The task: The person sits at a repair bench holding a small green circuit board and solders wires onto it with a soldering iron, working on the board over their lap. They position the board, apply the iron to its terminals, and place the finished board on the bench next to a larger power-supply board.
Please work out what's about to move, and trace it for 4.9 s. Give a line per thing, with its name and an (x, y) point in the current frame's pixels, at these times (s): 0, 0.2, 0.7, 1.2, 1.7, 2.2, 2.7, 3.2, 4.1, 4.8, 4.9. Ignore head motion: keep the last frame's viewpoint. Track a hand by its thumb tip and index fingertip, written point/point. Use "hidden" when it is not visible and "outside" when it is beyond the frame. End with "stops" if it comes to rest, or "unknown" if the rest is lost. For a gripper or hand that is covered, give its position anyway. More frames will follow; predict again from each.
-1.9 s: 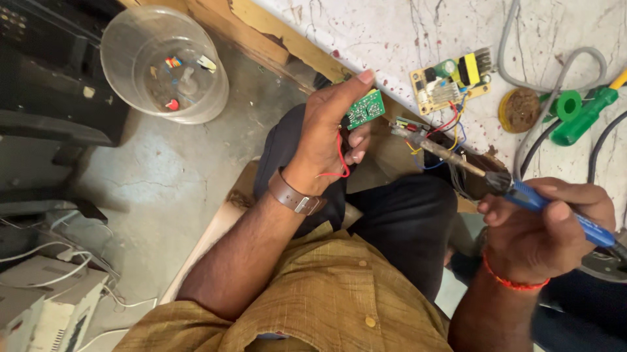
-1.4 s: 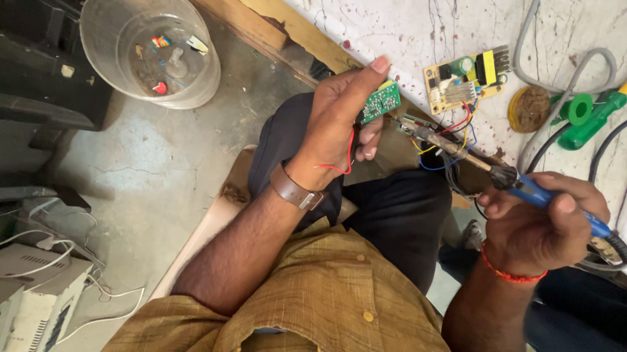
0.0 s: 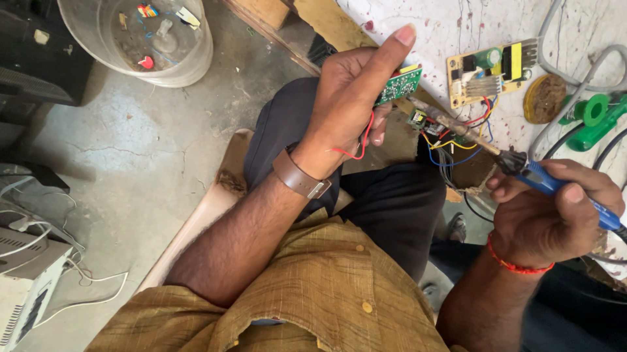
small green circuit board with red wire: (400, 85) (400, 85) (400, 85) (399, 88) (399, 87) (399, 88) (399, 86) (395, 88) (449, 157) (454, 198) (456, 198)
blue-handled soldering iron: (517, 165) (516, 165) (515, 164) (516, 164) (515, 162) (511, 160) (506, 161) (502, 162) (538, 122) (526, 154) (528, 156)
left hand: (407, 32)/(396, 93) (408, 31)/(396, 91) (409, 31)/(399, 92) (405, 33)/(393, 100) (406, 32)/(390, 98) (416, 50)/(389, 98) (409, 47)/(395, 92) (404, 47)/(389, 91) (449, 143)/(420, 163) (463, 240)/(478, 190) (462, 234)/(478, 188)
right hand: (578, 194)/(547, 185) (579, 194)/(546, 184) (577, 195)/(548, 186) (571, 193)/(549, 182) (577, 189)/(543, 179) (574, 187)/(539, 179) (569, 188)/(537, 173) (563, 188)/(530, 172) (466, 205)/(513, 197) (466, 213)/(524, 213) (467, 213)/(525, 214)

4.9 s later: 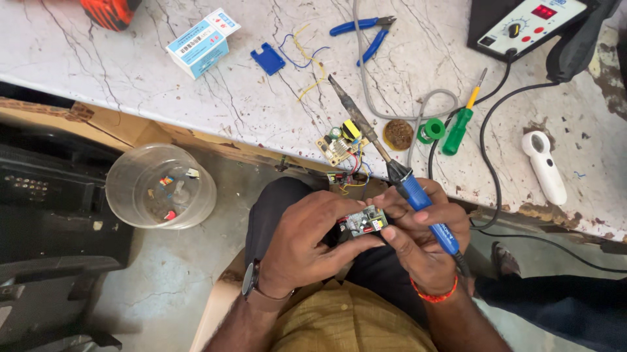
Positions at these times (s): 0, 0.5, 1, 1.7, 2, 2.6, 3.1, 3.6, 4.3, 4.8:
small green circuit board with red wire: (362, 222) (369, 213) (357, 211) (326, 205) (311, 200) (332, 197) (348, 204) (348, 193) (343, 189) (324, 183)
blue-handled soldering iron: (400, 175) (401, 179) (389, 190) (426, 160) (530, 185) (423, 138) (395, 161) (394, 157) (379, 166) (437, 181)
left hand: (375, 246)/(361, 209) (354, 221)/(348, 186) (354, 218)/(346, 186) (339, 221)/(317, 182) (326, 212)/(298, 174) (341, 206)/(320, 176) (353, 215)/(341, 179) (342, 209)/(338, 172) (336, 200)/(329, 177) (321, 196)/(307, 175)
right hand: (389, 231)/(418, 215) (384, 229)/(414, 221) (366, 230)/(395, 231) (430, 262)/(446, 221) (517, 248)/(531, 211) (376, 219)/(436, 188) (359, 218)/(402, 205) (358, 208)/(398, 202) (350, 209)/(380, 210) (483, 223)/(480, 200)

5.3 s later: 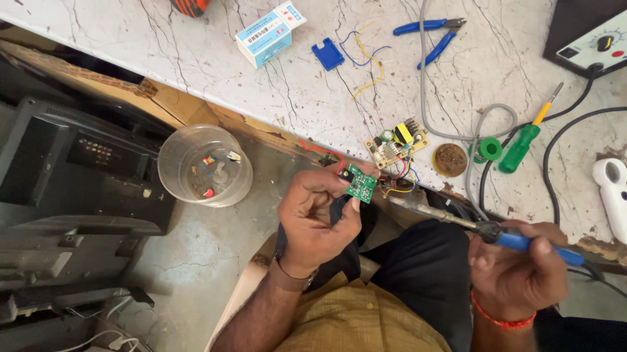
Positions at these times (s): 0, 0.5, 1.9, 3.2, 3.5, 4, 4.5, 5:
blue-handled soldering iron: (491, 233) (473, 235) (466, 236) (457, 240) (455, 240) stops
left hand: (356, 203)/(340, 184) (360, 207)/(346, 189) (364, 209)/(349, 198) (358, 210)/(344, 196) (358, 208)/(341, 194) (358, 208)/(343, 196) stops
right hand: (548, 249)/(522, 243) (526, 249)/(500, 241) (516, 251)/(492, 241) (503, 258)/(484, 246) (501, 259)/(482, 247) (498, 253)/(478, 238) (497, 253)/(479, 240) (494, 258)/(477, 245)

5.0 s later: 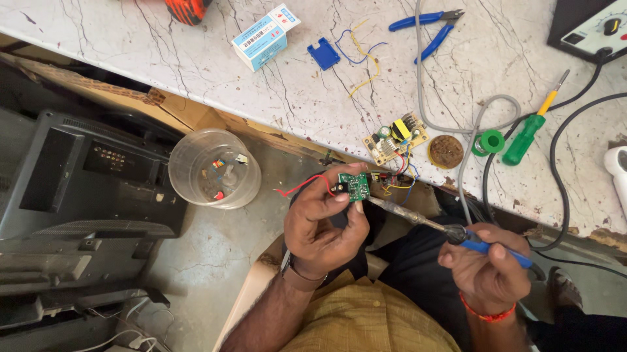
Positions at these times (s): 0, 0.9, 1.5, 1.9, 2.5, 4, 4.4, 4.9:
right hand: (502, 253)/(483, 239) (491, 252)/(470, 239) (494, 250)/(471, 235) (493, 250)/(472, 236) (492, 258)/(473, 245) (491, 259)/(472, 244) (489, 263)/(472, 250) (493, 262)/(475, 249)

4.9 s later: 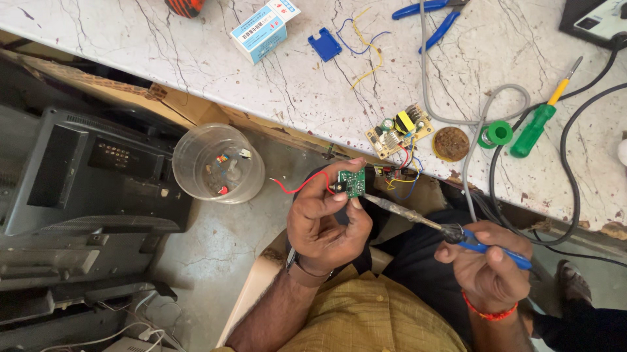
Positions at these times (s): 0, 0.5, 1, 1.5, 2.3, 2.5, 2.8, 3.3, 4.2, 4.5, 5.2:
small green circuit board with red wire: (351, 183) (350, 183) (348, 183) (349, 178) (382, 189) (387, 188) (388, 189) (387, 188) (387, 189) (387, 188) (367, 184)
blue-handled soldering iron: (454, 234) (453, 234) (450, 235) (473, 226) (422, 152) (428, 147) (430, 147) (426, 149) (429, 156) (421, 166) (396, 171)
left hand: (357, 198)/(337, 197) (357, 197)/(339, 196) (358, 199)/(340, 195) (358, 195)/(334, 188) (379, 202)/(367, 170) (384, 205)/(373, 166) (388, 202)/(376, 165) (386, 191)/(377, 163) (378, 192)/(378, 165) (377, 194)/(376, 170) (347, 190)/(344, 165)
right hand: (500, 256)/(481, 242) (497, 257)/(479, 243) (496, 258)/(478, 243) (518, 253)/(505, 235) (403, 200)/(436, 189) (411, 194)/(441, 188) (414, 196)/(447, 185) (405, 201)/(439, 186) (403, 204)/(431, 198) (397, 205)/(420, 206) (380, 211)/(395, 211)

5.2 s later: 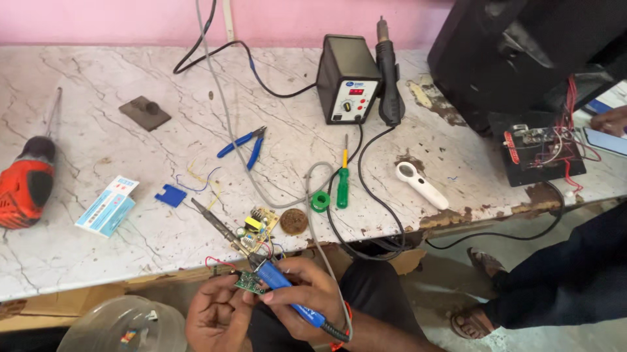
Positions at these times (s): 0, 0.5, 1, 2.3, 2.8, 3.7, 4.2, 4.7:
small green circuit board with red wire: (251, 284) (248, 286) (244, 280) (237, 287) (235, 287) (230, 285) (229, 286) (228, 290)
blue-handled soldering iron: (258, 263) (254, 266) (338, 257) (354, 283) (349, 291) (340, 303) (340, 303) (347, 299)
left hand: (245, 298)/(232, 277) (247, 300)/(229, 281) (247, 292)/(225, 282) (250, 302)/(225, 298) (247, 298)/(228, 297) (240, 297)/(229, 295) (240, 298)/(223, 297) (237, 297)/(217, 295)
right hand: (264, 301)/(268, 296) (262, 304)/(265, 300) (382, 272)/(361, 260) (393, 280)/(373, 279) (384, 296)/(370, 285) (367, 312)/(360, 302) (367, 312)/(361, 302) (380, 311)/(370, 298)

